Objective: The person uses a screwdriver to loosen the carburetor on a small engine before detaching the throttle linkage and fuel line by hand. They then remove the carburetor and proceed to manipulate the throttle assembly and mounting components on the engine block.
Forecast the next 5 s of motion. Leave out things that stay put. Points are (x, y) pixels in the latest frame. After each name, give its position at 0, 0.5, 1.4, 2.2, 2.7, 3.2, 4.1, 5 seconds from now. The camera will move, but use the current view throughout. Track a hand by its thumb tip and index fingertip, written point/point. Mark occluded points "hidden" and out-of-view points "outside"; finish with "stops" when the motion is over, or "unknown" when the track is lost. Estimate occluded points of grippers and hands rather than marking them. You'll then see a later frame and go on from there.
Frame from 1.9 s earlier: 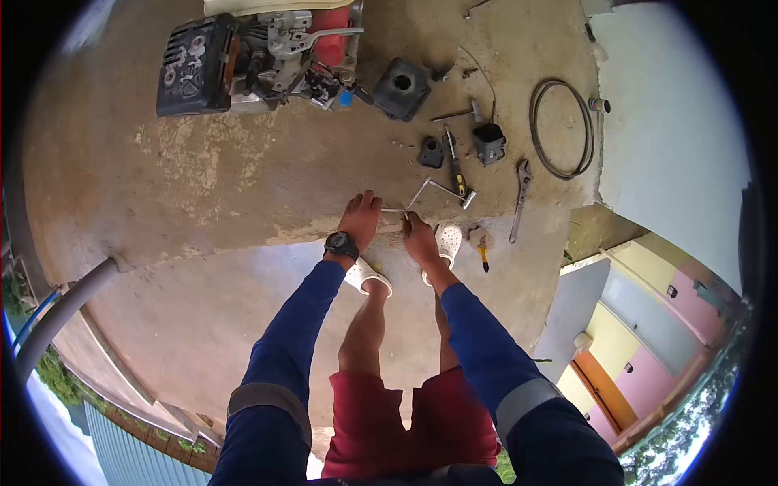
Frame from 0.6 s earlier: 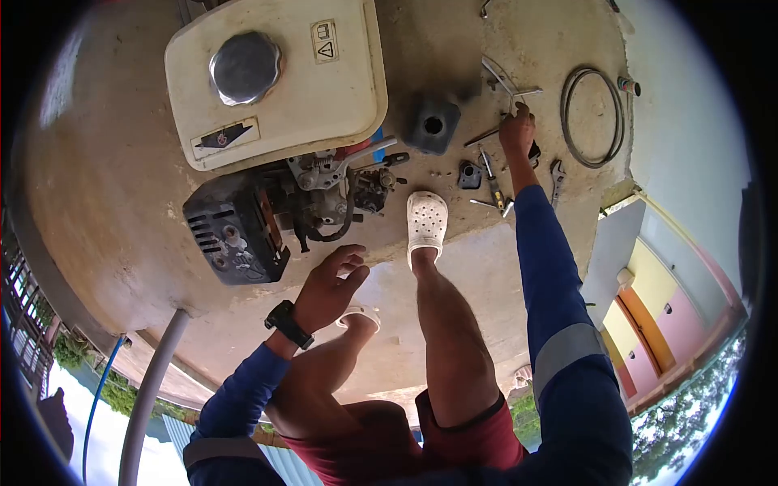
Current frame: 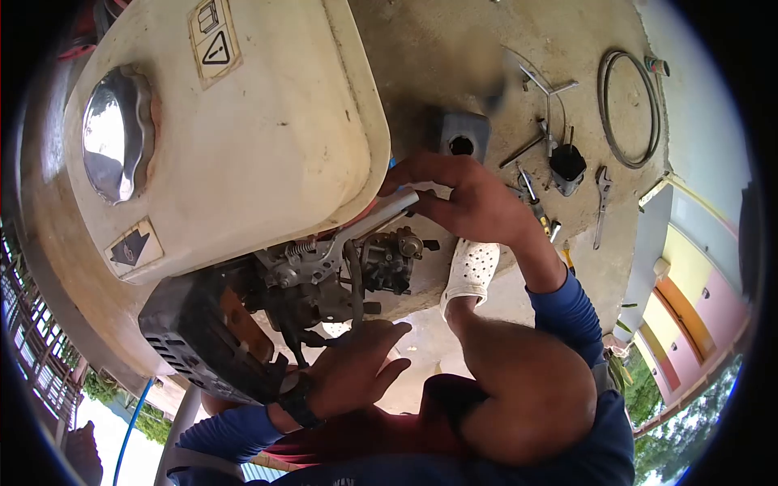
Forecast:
long screwdriver with dark handle: hidden hidden (379, 226) (390, 229) (393, 230) (402, 233) (420, 230) (426, 234)
left hand: (406, 356)/(408, 320) (426, 426)/(437, 393) (337, 308)/(346, 279) (371, 274)/(356, 242) (352, 265)/(355, 238) (354, 260)/(357, 239) (349, 264)/(353, 235) (359, 261)/(364, 231)
right hand: (405, 188)/(392, 173) (382, 230)/(367, 212) (402, 221)/(387, 212) (415, 230)/(407, 216) (412, 233)/(407, 214) (416, 229)/(411, 221) (439, 223)/(426, 224) (441, 233)/(446, 242)

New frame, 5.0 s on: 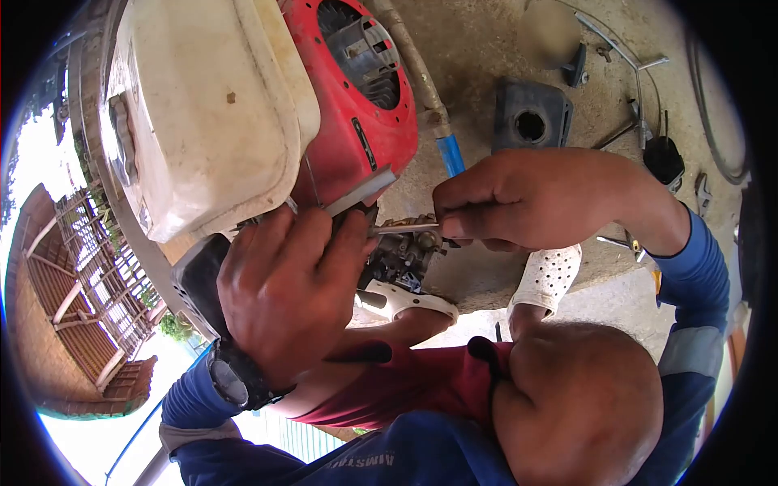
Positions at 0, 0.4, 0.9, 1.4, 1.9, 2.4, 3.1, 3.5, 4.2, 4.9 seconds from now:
long screwdriver with dark handle: (434, 226) (440, 223) (438, 213) (467, 208) (442, 218) (459, 202) (545, 71) (575, 93) stops
left hand: (352, 248)/(352, 215) (354, 252)/(348, 221) (350, 250)/(348, 222) (353, 259)/(345, 235) (356, 252)/(354, 228) (355, 249)/(353, 225) (356, 244)/(353, 228) (353, 244)/(354, 224) (348, 254)/(347, 220) (345, 254)/(354, 215)
right hand: (451, 228)/(471, 240) (459, 228)/(465, 227) (488, 211)/(462, 200) (474, 223)/(469, 211) (469, 228)/(473, 228) (501, 199)/(487, 185) (540, 116)/(530, 91) (441, 268)/(411, 207) (418, 256)/(394, 209) (418, 255)/(396, 212)

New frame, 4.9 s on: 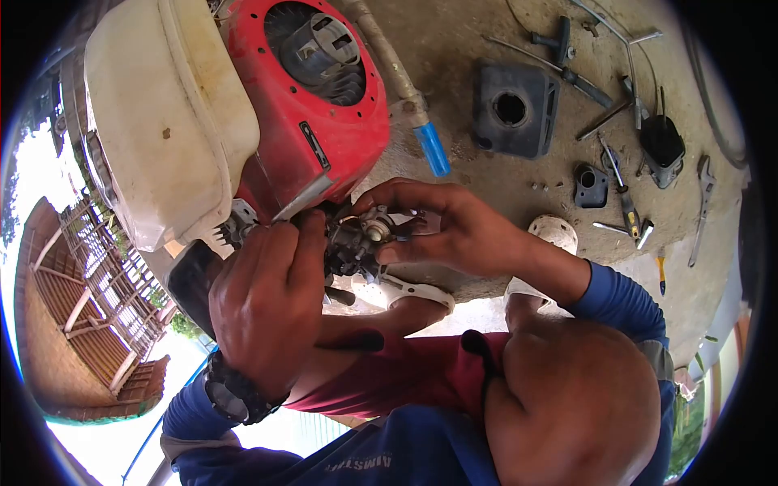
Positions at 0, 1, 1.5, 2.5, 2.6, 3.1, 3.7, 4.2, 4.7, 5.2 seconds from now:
metal carburetor: (360, 243) (365, 236) (370, 233) (357, 233) (354, 236) (332, 259) stops
left hand: (309, 254)/(313, 216) (319, 257)/(317, 214) (338, 244)/(327, 216) (314, 243)/(305, 215) (312, 245)/(303, 219) (281, 272)/(265, 253) (309, 307)/(278, 263) (299, 294)/(280, 255) (285, 294)/(287, 251) (284, 284)/(285, 253)
right hand: (381, 252)/(360, 209) (376, 259)/(355, 212) (378, 262)/(353, 217) (371, 252)/(351, 206) (363, 246)/(345, 205) (370, 248)/(341, 216) (354, 233)/(350, 221) (351, 229)/(335, 220) (344, 231)/(334, 221) (357, 232)/(328, 210)

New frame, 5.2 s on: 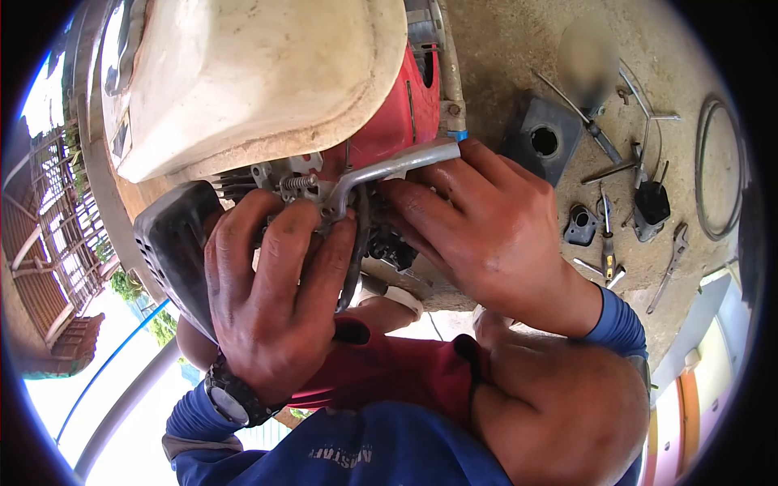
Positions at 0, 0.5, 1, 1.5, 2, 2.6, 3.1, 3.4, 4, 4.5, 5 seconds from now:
metal carburetor: (390, 241) (390, 243) (390, 245) (388, 241) (405, 227) (406, 227) (416, 227) (417, 226) (427, 218) (412, 227) (389, 243)
left hand: (314, 259)/(332, 221) (311, 267)/(332, 222) (313, 267)/(332, 221) (336, 279)/(327, 224) (341, 270)/(339, 231) (360, 257)/(364, 198) (372, 234)/(375, 190) (375, 228)/(380, 191) (385, 233)/(389, 189) (370, 267)/(385, 212) (336, 303)/(344, 261)
right hand: (412, 217)/(401, 184) (417, 224)/(399, 199) (414, 222)/(401, 200) (403, 209)/(401, 196) (448, 200)/(450, 168) (436, 240)/(433, 192) (436, 243)/(439, 204) (435, 240)/(435, 205) (435, 242)/(428, 206) (438, 253)/(430, 205) (415, 222)/(413, 200)

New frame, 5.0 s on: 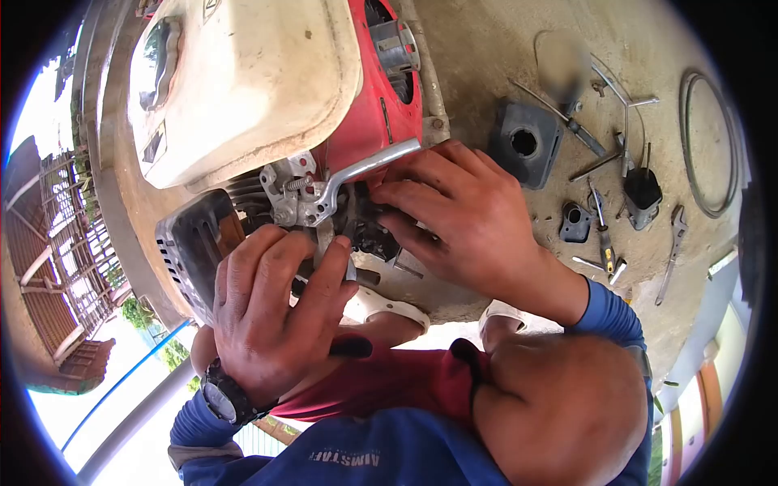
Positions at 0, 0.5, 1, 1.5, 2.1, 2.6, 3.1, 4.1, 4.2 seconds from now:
left hand: (332, 290)/(336, 245) (338, 288)/(338, 246) (362, 319)/(371, 295) (412, 374)/(432, 350) (352, 284)/(364, 252) (356, 279)/(369, 253) (381, 289)/(362, 252) (377, 262)/(372, 226) (378, 262)/(373, 227)
right hand: (398, 215)/(392, 194) (395, 213)/(391, 199) (393, 204)/(377, 187) (396, 210)/(378, 193) (391, 207)/(373, 185) (388, 202)/(377, 189) (398, 207)/(385, 193) (393, 203)/(380, 188) (391, 204)/(377, 192)

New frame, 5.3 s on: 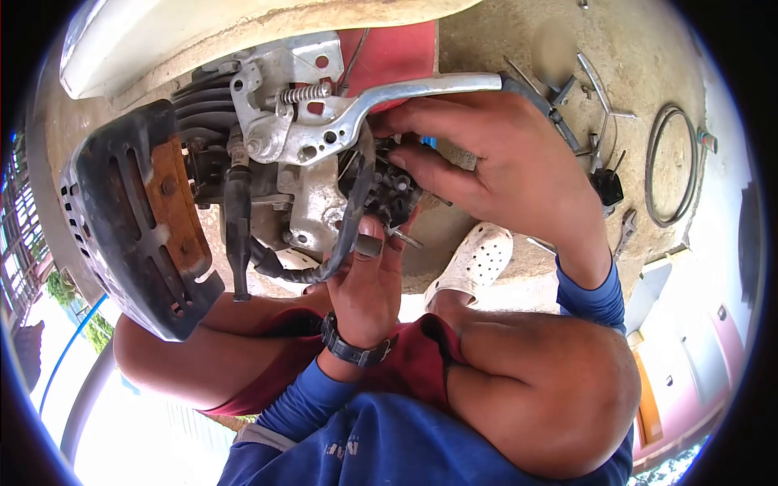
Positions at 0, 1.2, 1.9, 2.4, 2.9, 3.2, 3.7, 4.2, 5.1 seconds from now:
metal carburetor: (391, 190) (401, 181) (399, 181) (414, 187) (405, 192) (387, 190) (375, 179) (395, 178) hidden
left hand: (365, 223)/(357, 179) (393, 162)/(398, 134) (385, 165)/(387, 138) (370, 166)/(379, 138) (354, 180)/(372, 130) (387, 300)/(418, 257) (407, 275)/(375, 194) (397, 244)/(375, 145) (391, 234)/(372, 160)
right hand: (413, 157)/(392, 125) (424, 138)/(382, 135) (423, 140)/(383, 135) (426, 175)/(439, 140) (419, 161)/(423, 128) (410, 158)/(403, 128) (414, 151)/(405, 135) (413, 156)/(403, 125) (422, 161)/(399, 123)

